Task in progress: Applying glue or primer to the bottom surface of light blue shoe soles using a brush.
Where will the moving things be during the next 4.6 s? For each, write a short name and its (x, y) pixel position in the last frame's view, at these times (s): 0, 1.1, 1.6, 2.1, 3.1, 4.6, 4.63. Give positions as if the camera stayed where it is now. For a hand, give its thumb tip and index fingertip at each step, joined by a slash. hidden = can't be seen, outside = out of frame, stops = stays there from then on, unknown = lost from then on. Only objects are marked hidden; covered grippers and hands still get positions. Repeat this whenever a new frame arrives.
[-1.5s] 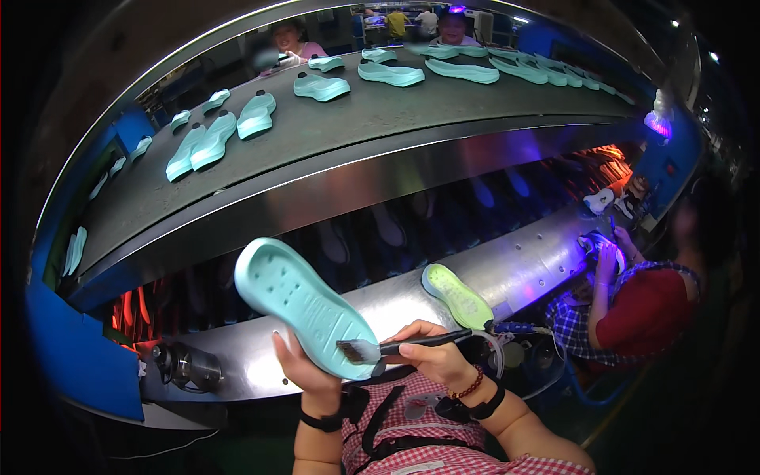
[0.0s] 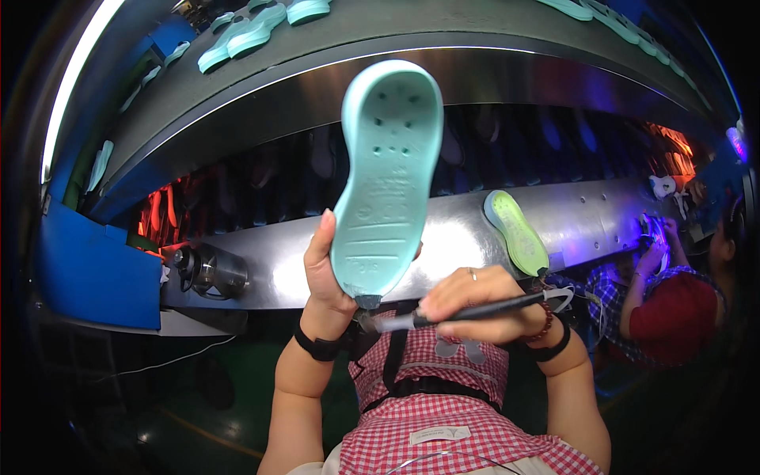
black-handled glue brush: (457, 313) (501, 290) (494, 234) (509, 237) (489, 237) (526, 232) (526, 231)
light blue shoe sole: (386, 184) (411, 265) (433, 254) (124, 132) stops
light blue shoe sole: (222, 45) (222, 45) (222, 45) (222, 45) (219, 47) (336, 71) (340, 71)
left hand: (328, 208)/(385, 188) (384, 256)/(402, 262) (399, 261)/(422, 257) (96, 182)/(111, 145) (229, 61)/(215, 64) (309, 106)/(299, 86) (317, 123)/(313, 101)
right hand: (444, 329)/(435, 313) (489, 300)/(475, 294) (480, 233)/(475, 222) (530, 239)/(517, 227) (498, 237)/(486, 230) (526, 237)/(525, 226) (529, 237)/(527, 225)

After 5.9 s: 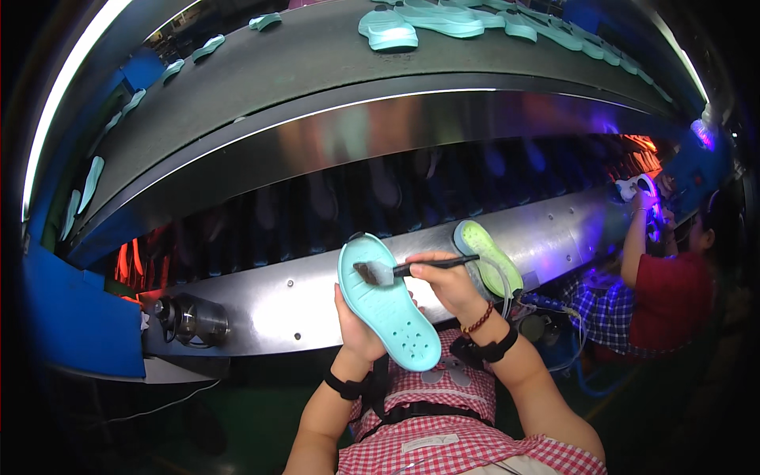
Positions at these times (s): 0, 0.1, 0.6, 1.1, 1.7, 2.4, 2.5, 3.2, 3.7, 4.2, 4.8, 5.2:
black-handled glue brush: (413, 267) (409, 258) (429, 316) (406, 300) (426, 313) (431, 317) (424, 329) (458, 327) (442, 332) (425, 361) (430, 347) (412, 311)
light blue shoe sole: (387, 302) (385, 302) (357, 296) (361, 292) (312, 286) (373, 258) (391, 267) (384, 315) (342, 316) (342, 306) (320, 300) (323, 258)
left hand: (334, 286)/(394, 273) (332, 286)/(388, 270) (305, 285)/(359, 268) (305, 286)/(355, 261) (253, 304)/(298, 252) (321, 291)/(357, 271) (341, 287)/(372, 272) (330, 312)/(366, 312) (286, 294)/(341, 276) (286, 298)/(339, 273) (252, 313)/(304, 260) (287, 305)/(330, 263)
right hand: (414, 271)/(407, 260) (408, 263)/(402, 254) (415, 326)/(405, 316) (401, 314)/(392, 301) (415, 329)/(407, 316) (417, 342)/(403, 328) (417, 342)/(402, 328) (455, 342)/(440, 335) (439, 346)/(427, 332) (416, 359)/(406, 349) (423, 354)/(411, 343) (416, 319)/(405, 309)

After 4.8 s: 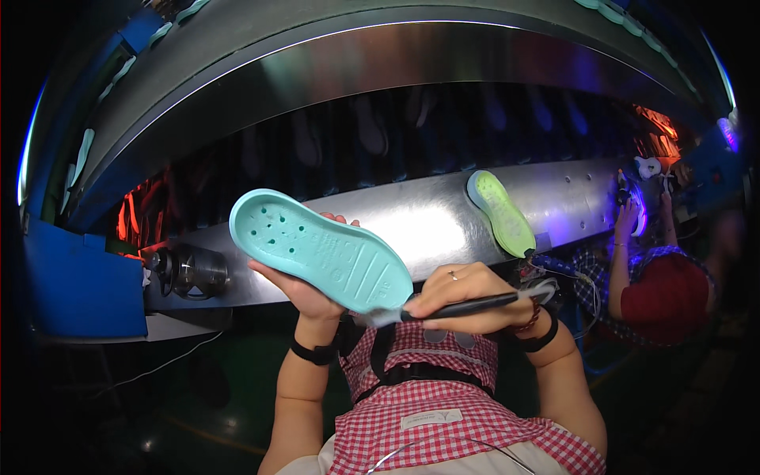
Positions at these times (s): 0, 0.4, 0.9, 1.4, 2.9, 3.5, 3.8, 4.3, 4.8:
black-handled glue brush: (439, 311) (422, 269) (433, 279) (431, 266) (450, 237) (504, 227) (491, 227) (486, 236) (483, 237)
light blue shoe sole: (322, 252) (328, 206) (331, 203) (336, 182) (412, 235) (261, 174) (103, 121) stops
left hand: (246, 267)/(305, 207) (284, 258)/(333, 211) (293, 246)/(341, 203) (284, 229)/(340, 194) (371, 238)/(404, 236) (180, 222)/(229, 178) (73, 182)/(95, 145) (325, 19)/outside (340, 1)/outside
right hand: (431, 318)/(419, 305) (426, 278)/(414, 266) (418, 298)/(405, 283) (419, 290)/(407, 274) (450, 244)/(438, 234) (529, 235)/(514, 223) (502, 228)/(492, 218) (493, 236)/(485, 229) (491, 237)/(482, 230)

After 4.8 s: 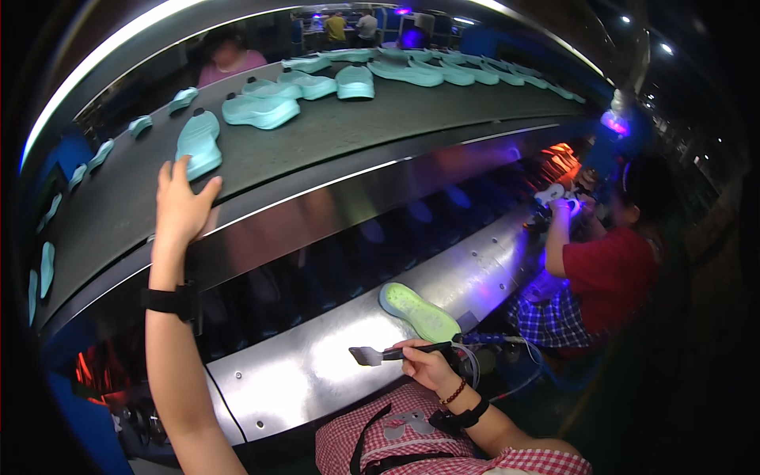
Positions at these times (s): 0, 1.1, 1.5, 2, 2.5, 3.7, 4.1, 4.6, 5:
black-handled glue brush: (401, 353) (410, 338) (369, 384) (355, 363) (377, 406) (378, 411) (365, 391) (400, 418) (406, 398)
light blue shoe sole: (198, 144) (288, 410) (334, 388) (339, 391) (310, 387) (274, 391) (276, 357) (355, 379) (352, 399)
left hand: (216, 180)/(189, 156) (242, 416)/(294, 387) (284, 386)/(327, 366) (287, 384)/(332, 363) (265, 386)/(302, 364) (221, 410)/(251, 361) (245, 405)/(270, 365) (311, 391)/(340, 381) (310, 403)/(341, 399)
right hand: (408, 350)/(398, 347) (413, 346)/(405, 333) (369, 390)/(355, 380) (357, 364)/(346, 356) (371, 418)/(357, 412) (377, 419)/(364, 413) (370, 395)/(356, 388) (395, 431)/(377, 427) (407, 412)/(391, 411)

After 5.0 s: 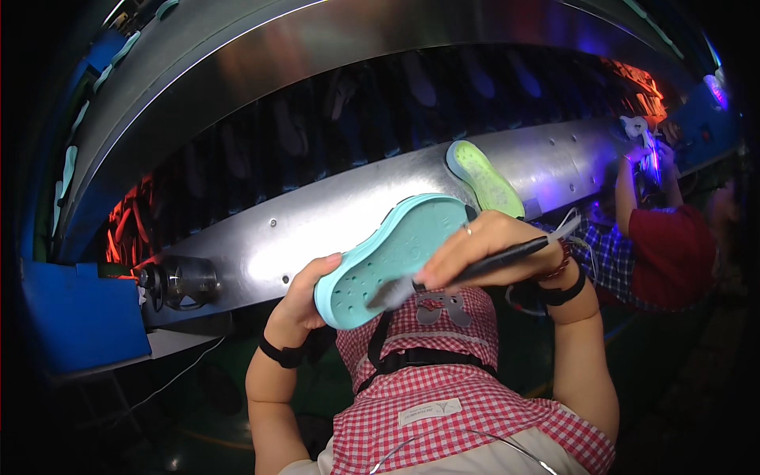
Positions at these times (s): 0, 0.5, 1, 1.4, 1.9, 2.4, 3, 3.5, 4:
black-handled glue brush: (461, 271) (464, 268) (437, 273) (410, 248) (388, 282) (418, 303) (389, 254) (400, 256) (410, 267)
light blue shoe sole: (389, 259) (367, 252) (323, 240) (353, 252) (332, 252) (313, 248) (291, 212) (297, 190) (357, 192)
left hand: (336, 256)/(375, 258) (286, 262)/(334, 250) (269, 225)/(317, 202) (294, 238)/(355, 216) (275, 256)/(319, 217) (241, 261)/(290, 203) (254, 273)/(291, 210) (252, 249)/(298, 197) (287, 218)/(338, 198)
right hand: (455, 291)/(437, 283) (458, 285)/(438, 273) (434, 292)/(418, 271) (397, 260)/(385, 248) (381, 288)/(369, 275) (399, 321)/(383, 307) (397, 264)/(386, 250) (396, 277)/(379, 258) (416, 284)/(397, 267)

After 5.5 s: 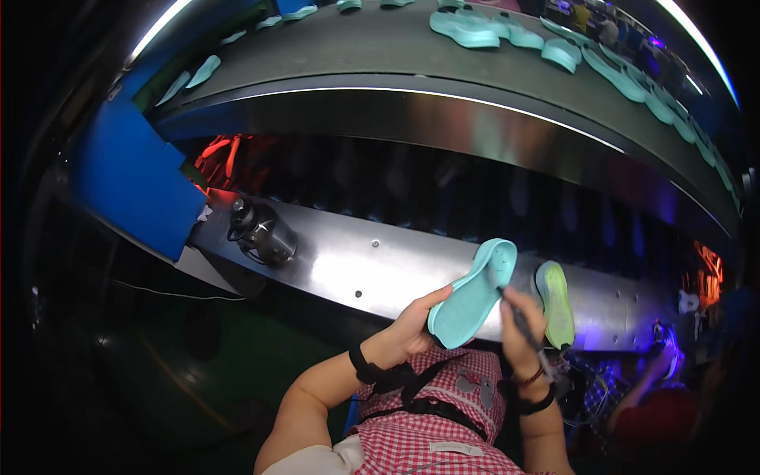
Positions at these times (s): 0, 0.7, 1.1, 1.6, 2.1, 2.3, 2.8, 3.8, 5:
black-handled glue brush: (518, 318) (533, 300) (530, 305) (525, 308) (540, 305) (552, 305) (484, 293) (502, 329) (495, 325)
light blue shoe sole: (473, 293) (235, 59) stops
light blue shoe sole: (464, 30) (464, 30) (464, 30) (453, 31) (376, 82) (371, 143) (449, 313) (455, 304) (459, 252)
left hand: (445, 287)/(467, 288) (205, 66)/(242, 54) (416, 41)/(401, 29) (453, 58)/(441, 29) (319, 83)/(307, 61) (327, 195)/(347, 181) (406, 279)/(459, 283) (412, 273)/(462, 271) (414, 276)/(463, 267)
right hand: (510, 301)/(512, 289) (547, 301)/(539, 293) (540, 305)/(533, 298) (532, 309)/(524, 300) (536, 309)/(534, 296) (549, 309)/(546, 295) (481, 296)/(478, 285) (492, 335)/(486, 321) (494, 331)/(490, 318)

